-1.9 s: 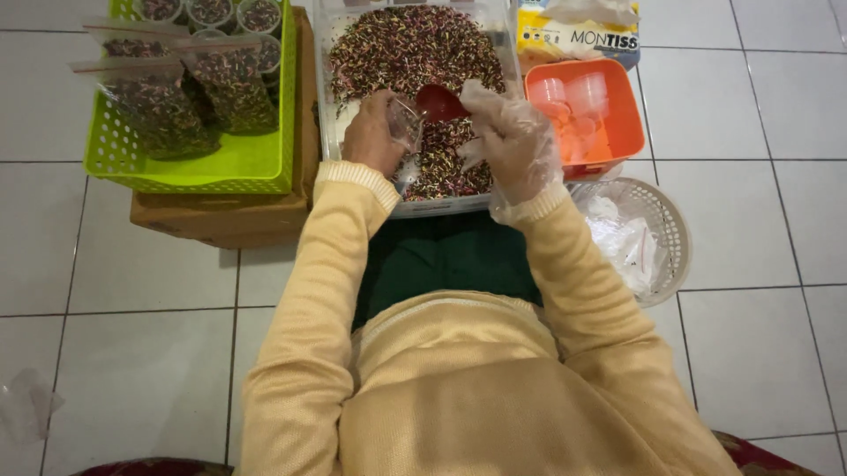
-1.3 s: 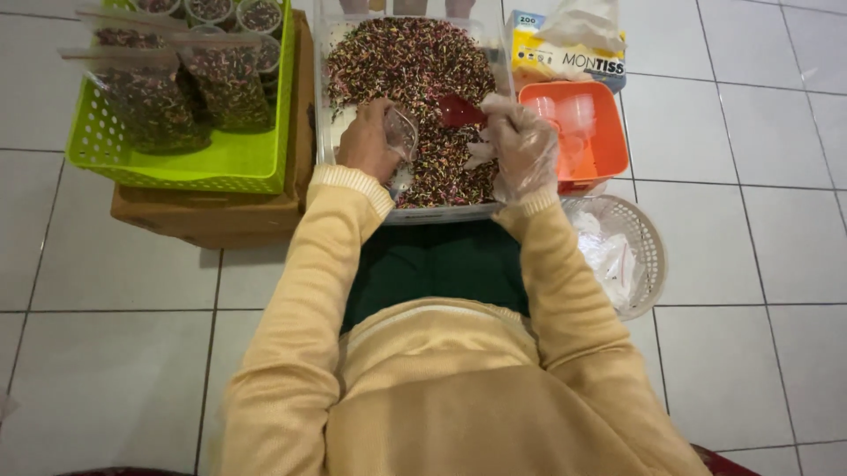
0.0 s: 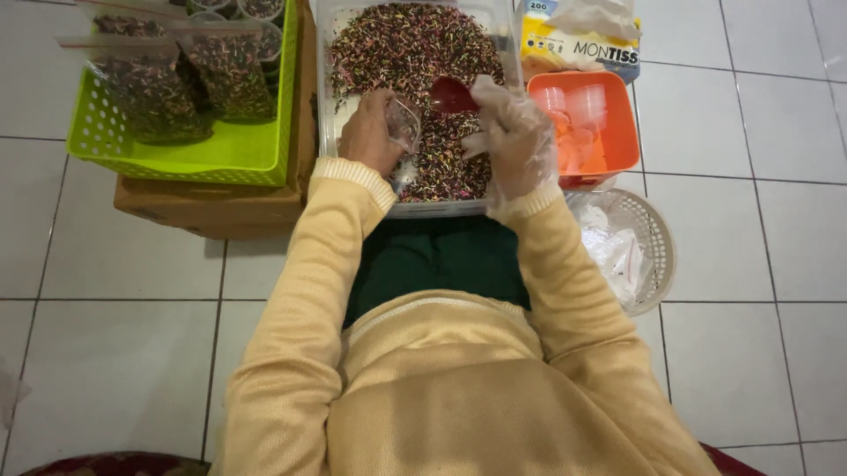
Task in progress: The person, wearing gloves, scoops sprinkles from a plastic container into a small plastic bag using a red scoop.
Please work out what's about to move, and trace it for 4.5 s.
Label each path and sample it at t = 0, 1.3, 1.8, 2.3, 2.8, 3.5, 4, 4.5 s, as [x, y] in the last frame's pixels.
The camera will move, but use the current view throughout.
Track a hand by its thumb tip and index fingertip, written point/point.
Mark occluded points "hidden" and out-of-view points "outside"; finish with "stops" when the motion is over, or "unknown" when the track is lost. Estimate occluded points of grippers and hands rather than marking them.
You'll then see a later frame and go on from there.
red scoop: [453, 95] [458, 106] [459, 81] [465, 87] [459, 106] [463, 110] [442, 101] [471, 114]
right hand: [480, 102]/[470, 95] [496, 97]/[481, 101] [491, 86]/[483, 81] [483, 94]/[474, 109] [504, 91]/[484, 102] [492, 103]/[477, 115] [474, 108]/[465, 105] [498, 107]/[486, 107]

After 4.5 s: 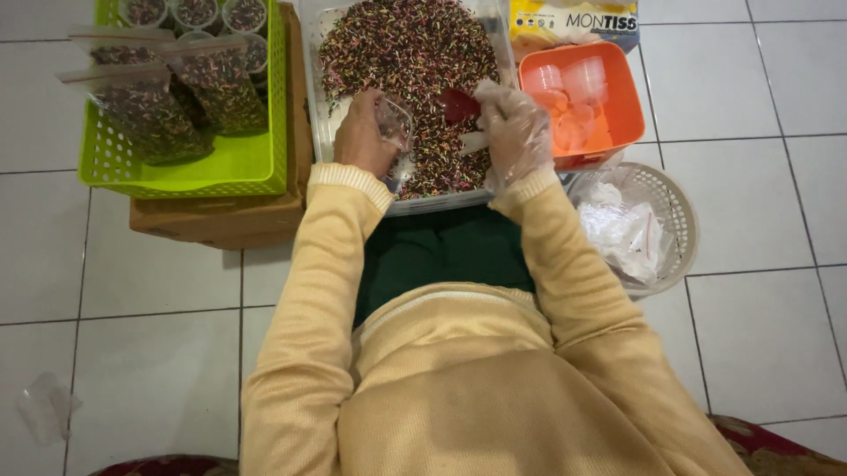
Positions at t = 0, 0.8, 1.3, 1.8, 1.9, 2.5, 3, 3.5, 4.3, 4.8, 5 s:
red scoop: [459, 104] [458, 96] [441, 94] [455, 104] [456, 104] [459, 85] [461, 97] [441, 85] [427, 95] [449, 93] [442, 87]
right hand: [487, 95]/[474, 96] [475, 95]/[458, 95] [470, 94]/[461, 85] [478, 89]/[474, 102] [487, 93]/[471, 90] [483, 76]/[477, 81] [490, 83]/[479, 88] [474, 83]/[458, 84] [462, 97]/[453, 89] [479, 79]/[465, 86] [486, 79]/[468, 86]

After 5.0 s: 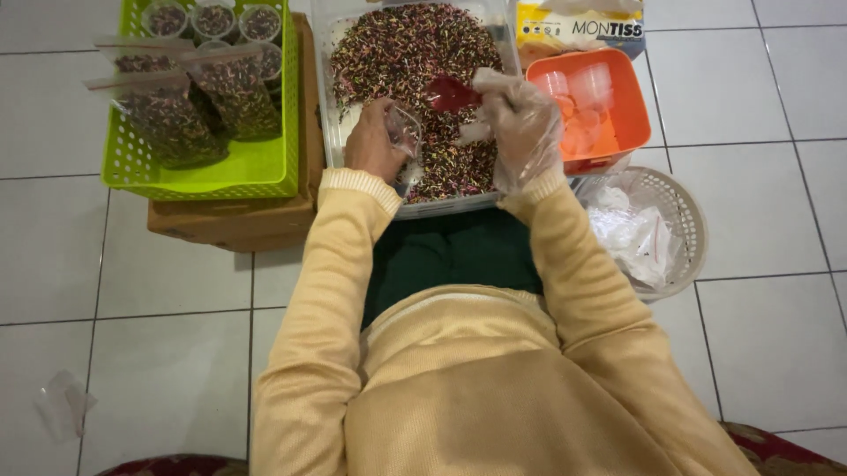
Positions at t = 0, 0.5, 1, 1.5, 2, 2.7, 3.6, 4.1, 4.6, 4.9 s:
red scoop: [450, 94] [461, 113] [437, 104] [463, 86] [460, 104] [461, 95] [459, 98] [457, 106] [456, 102] [454, 109]
right hand: [493, 86]/[476, 93] [480, 107]/[473, 100] [464, 106]/[455, 101] [471, 102]/[458, 79] [491, 93]/[474, 102] [494, 103]/[484, 91] [488, 101]/[471, 95] [491, 103]/[479, 91] [486, 105]/[468, 100] [494, 100]/[472, 103]

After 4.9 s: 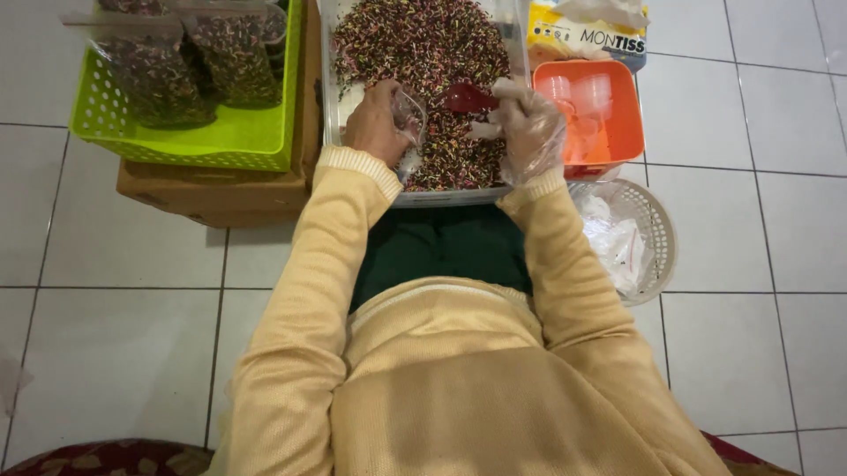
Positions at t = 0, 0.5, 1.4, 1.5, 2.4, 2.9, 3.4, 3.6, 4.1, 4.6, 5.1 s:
red scoop: [466, 98] [454, 90] [438, 94] [449, 86] [448, 92] [474, 100] [454, 94] [469, 88] [471, 101] [464, 96] [479, 91]
right hand: [507, 94]/[486, 94] [505, 99]/[483, 87] [491, 124]/[468, 95] [490, 97]/[475, 91] [483, 100]/[471, 93] [503, 96]/[483, 97] [491, 96]/[478, 88] [501, 97]/[484, 87] [521, 91]/[502, 92] [476, 112]/[473, 94] [500, 86]/[488, 92]

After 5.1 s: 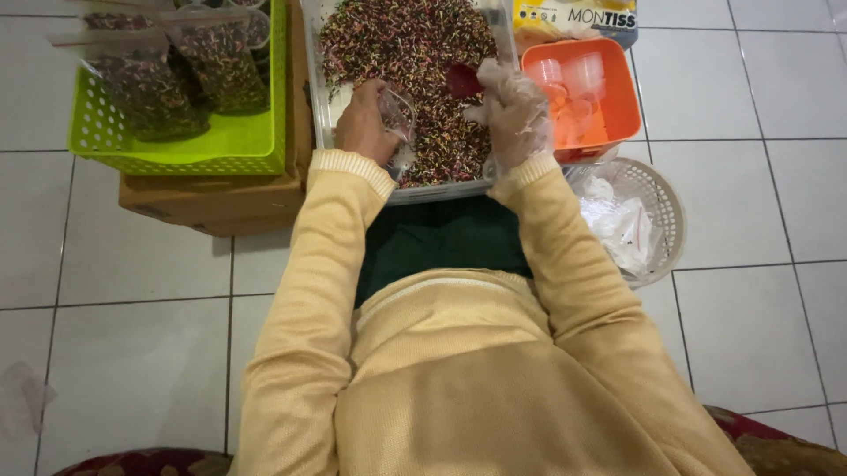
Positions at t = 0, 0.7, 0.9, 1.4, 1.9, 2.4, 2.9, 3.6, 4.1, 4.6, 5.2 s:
red scoop: [463, 81] [424, 90] [456, 80] [453, 90] [436, 82] [457, 87] [439, 88] [456, 94] [462, 84] [454, 84] [458, 90]
right hand: [484, 74]/[473, 82] [475, 105]/[450, 87] [492, 81]/[475, 74] [491, 84]/[472, 85] [484, 90]/[464, 79] [491, 71]/[469, 83] [482, 100]/[463, 84] [495, 85]/[486, 92] [494, 75]/[478, 86] [495, 77]/[481, 77] [482, 85]/[464, 81]

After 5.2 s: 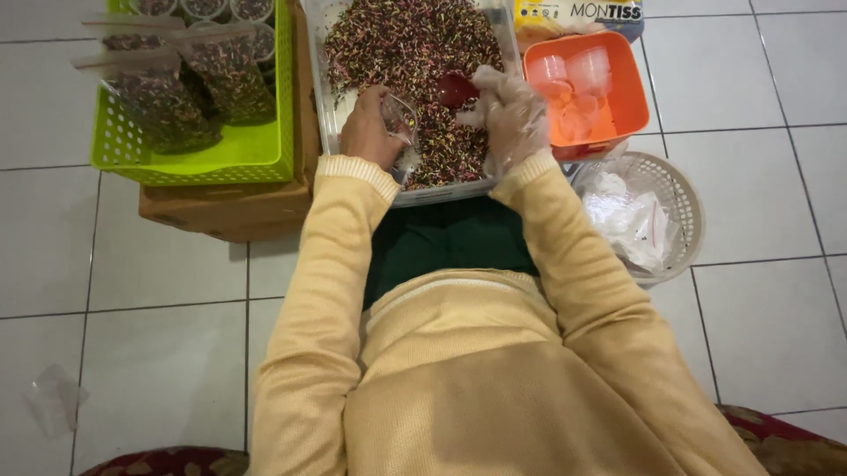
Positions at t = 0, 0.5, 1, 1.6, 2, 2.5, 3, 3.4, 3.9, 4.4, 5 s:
red scoop: [457, 90] [426, 94] [450, 86] [449, 89] [438, 87] [449, 87] [457, 87] [445, 88] [441, 101] [465, 93] [461, 78]
right hand: [481, 83]/[462, 80] [471, 99]/[450, 90] [482, 78]/[466, 82] [494, 77]/[476, 87] [474, 81]/[464, 78] [499, 75]/[476, 79] [485, 78]/[471, 83] [495, 80]/[474, 84] [468, 112]/[459, 104] [502, 88]/[479, 91] [499, 74]/[481, 77]

